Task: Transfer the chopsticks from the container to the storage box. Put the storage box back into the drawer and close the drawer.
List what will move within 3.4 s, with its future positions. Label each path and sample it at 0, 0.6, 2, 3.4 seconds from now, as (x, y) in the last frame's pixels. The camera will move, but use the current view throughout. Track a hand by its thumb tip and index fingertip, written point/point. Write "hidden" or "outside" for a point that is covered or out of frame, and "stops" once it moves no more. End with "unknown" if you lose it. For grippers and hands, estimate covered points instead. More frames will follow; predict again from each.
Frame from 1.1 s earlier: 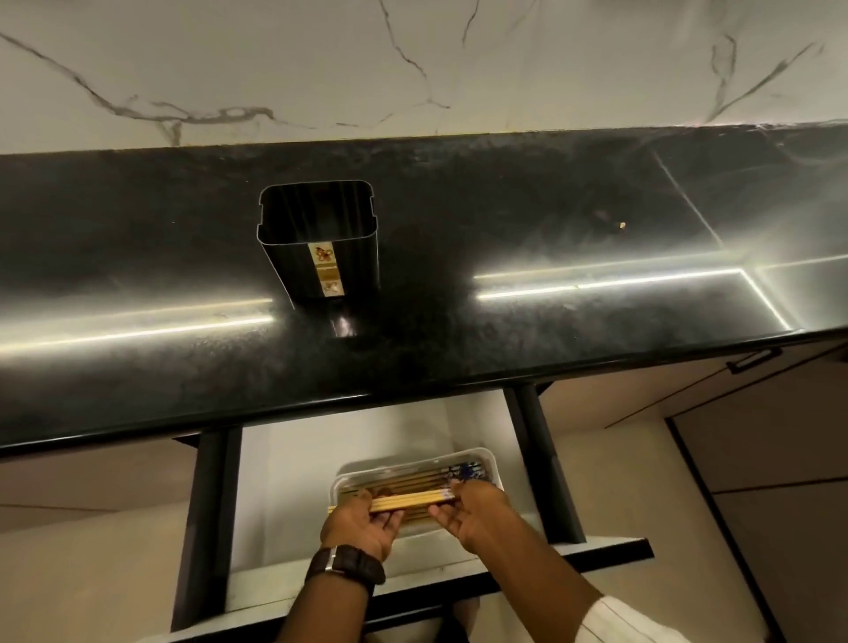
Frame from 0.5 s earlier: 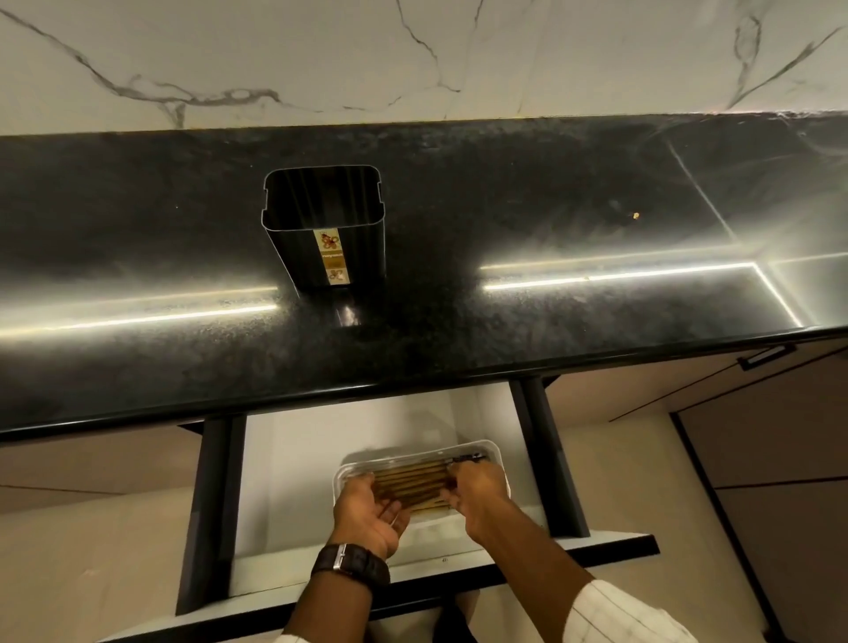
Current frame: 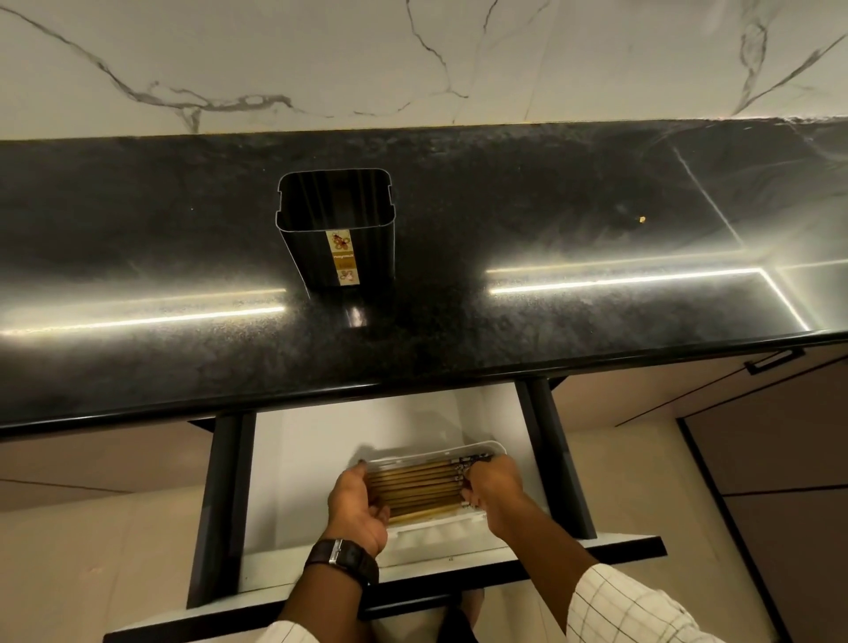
white drawer with black handle: (394, 504) (394, 504) (398, 491) (389, 415)
left hand: (369, 464)/(376, 472) (360, 483)/(370, 486) (368, 601)/(371, 598) (365, 438)/(363, 423)
right hand: (480, 474)/(471, 464) (486, 492)/(483, 480) (462, 585)/(465, 578) (427, 435)/(424, 423)

